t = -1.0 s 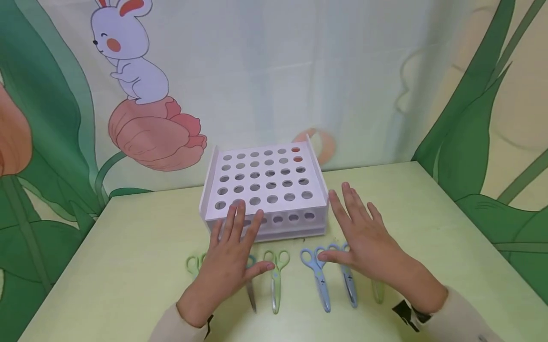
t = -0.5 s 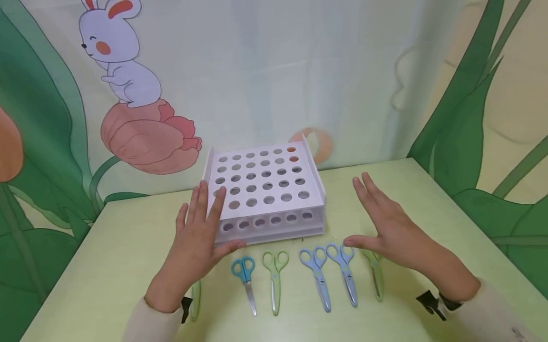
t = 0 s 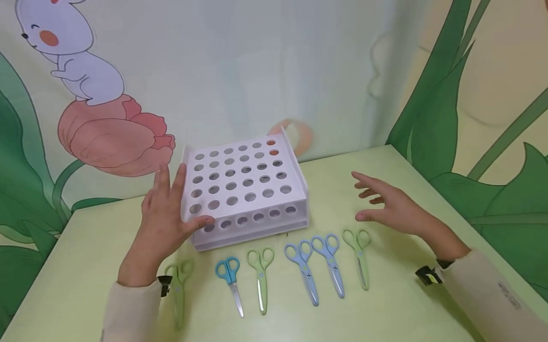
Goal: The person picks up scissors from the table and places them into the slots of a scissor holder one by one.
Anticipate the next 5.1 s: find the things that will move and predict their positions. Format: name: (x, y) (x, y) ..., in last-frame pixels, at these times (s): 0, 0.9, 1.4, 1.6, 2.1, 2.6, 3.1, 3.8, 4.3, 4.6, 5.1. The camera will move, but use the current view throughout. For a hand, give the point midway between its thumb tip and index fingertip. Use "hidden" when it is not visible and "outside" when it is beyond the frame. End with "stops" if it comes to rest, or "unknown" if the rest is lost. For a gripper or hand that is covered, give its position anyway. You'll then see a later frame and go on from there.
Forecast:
light green scissors: (360, 255) (360, 255) (355, 248) (359, 244) (358, 223) (357, 206) (340, 173) (289, 166) (288, 170) (287, 173) (284, 177)
right hand: (348, 193) (356, 233) (363, 235) (363, 229) (360, 205) (356, 186) (346, 154) (296, 152) (293, 157) (292, 160) (288, 168)

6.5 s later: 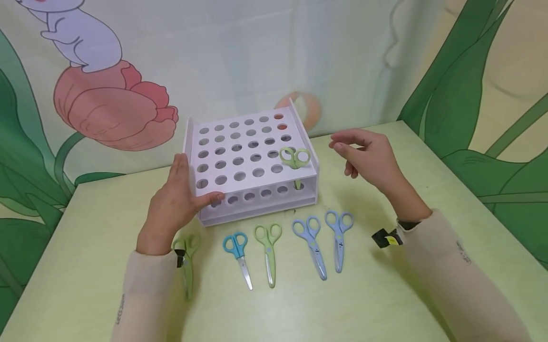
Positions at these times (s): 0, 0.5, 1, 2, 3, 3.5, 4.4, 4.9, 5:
light blue scissors: (339, 237) (339, 237) (339, 237) (340, 238) (349, 200) (338, 192) (306, 161) (275, 153) (269, 153)
right hand: (327, 146) (343, 180) (337, 206) (343, 223) (355, 187) (347, 176) (314, 141) (285, 135) (278, 137)

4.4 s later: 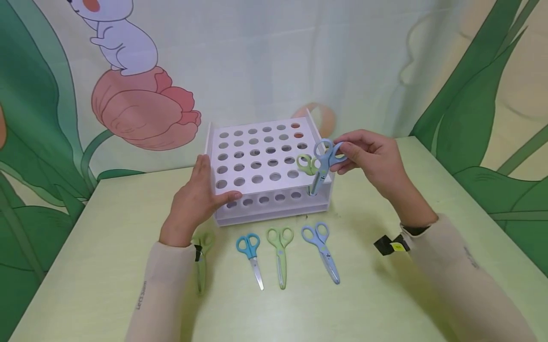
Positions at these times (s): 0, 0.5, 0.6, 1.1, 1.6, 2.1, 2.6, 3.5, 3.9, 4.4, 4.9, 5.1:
light blue scissors: (324, 165) (295, 157) (290, 157) (282, 154) (276, 161) (273, 172) stops
right hand: (332, 147) (304, 141) (298, 142) (287, 139) (281, 148) (275, 163) (275, 167) (298, 172) (316, 201) (320, 222) (324, 234) (333, 233)

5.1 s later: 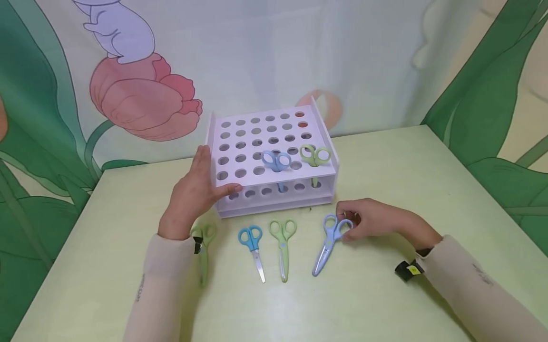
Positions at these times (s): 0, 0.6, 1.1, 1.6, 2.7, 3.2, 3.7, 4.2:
light blue scissors: (330, 242) (335, 220) (334, 200) (311, 181) (242, 154) (232, 159) (233, 166) (237, 172)
right hand: (338, 227) (340, 200) (337, 181) (319, 160) (252, 140) (240, 147) (238, 156) (241, 165)

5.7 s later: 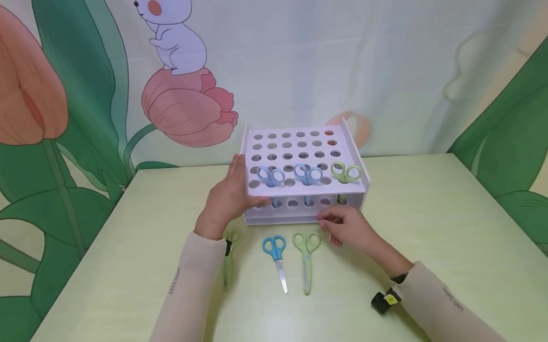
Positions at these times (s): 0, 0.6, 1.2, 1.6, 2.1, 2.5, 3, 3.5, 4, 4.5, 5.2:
light green scissors: (307, 259) (307, 259) (319, 244) (330, 233) (342, 223) (352, 192) (368, 151) (369, 123) (357, 124) (348, 141) (341, 156)
right hand: (314, 220) (308, 237) (324, 227) (331, 211) (339, 197) (355, 172) (376, 131) (382, 106) (366, 108) (350, 125) (343, 146)

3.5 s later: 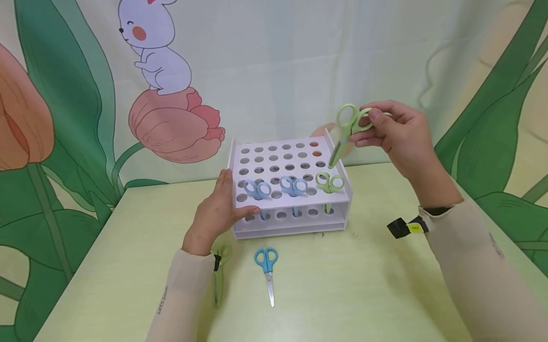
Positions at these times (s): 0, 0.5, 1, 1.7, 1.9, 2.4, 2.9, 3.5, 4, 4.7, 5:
light green scissors: (345, 135) (335, 136) (329, 151) (324, 165) (324, 168) stops
right hand: (357, 118) (344, 120) (332, 136) (327, 156) (325, 161) (326, 167) (335, 146) (301, 200) (279, 235) (269, 252) (273, 258)

